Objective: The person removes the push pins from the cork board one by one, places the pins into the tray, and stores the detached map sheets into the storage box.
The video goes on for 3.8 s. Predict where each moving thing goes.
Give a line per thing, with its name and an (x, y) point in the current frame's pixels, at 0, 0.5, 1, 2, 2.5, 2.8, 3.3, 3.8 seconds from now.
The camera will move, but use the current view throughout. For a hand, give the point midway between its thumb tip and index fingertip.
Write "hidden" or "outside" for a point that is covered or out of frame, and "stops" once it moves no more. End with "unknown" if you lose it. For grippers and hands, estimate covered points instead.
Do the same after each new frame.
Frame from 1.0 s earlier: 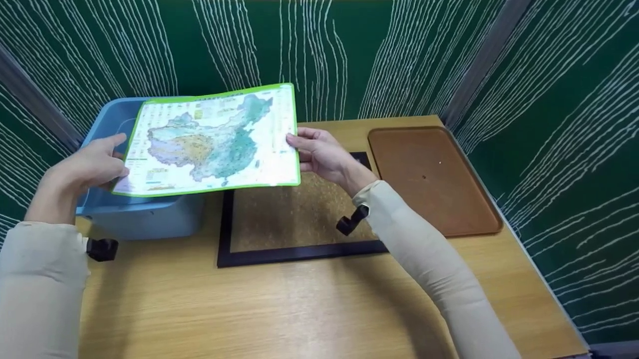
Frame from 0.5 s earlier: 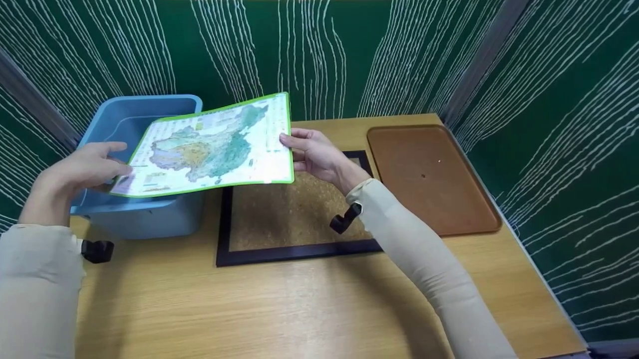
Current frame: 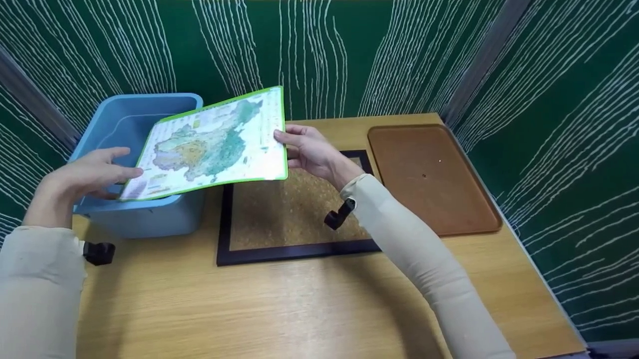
green-bordered map sheet: (208, 146) (210, 144) (208, 143) (186, 147) (186, 147) (180, 147) stops
left hand: (148, 158) (154, 162) (170, 189) (171, 206) stops
right hand: (285, 130) (281, 126) (277, 126) (246, 138) (214, 165) (209, 164) (204, 166) (191, 202)

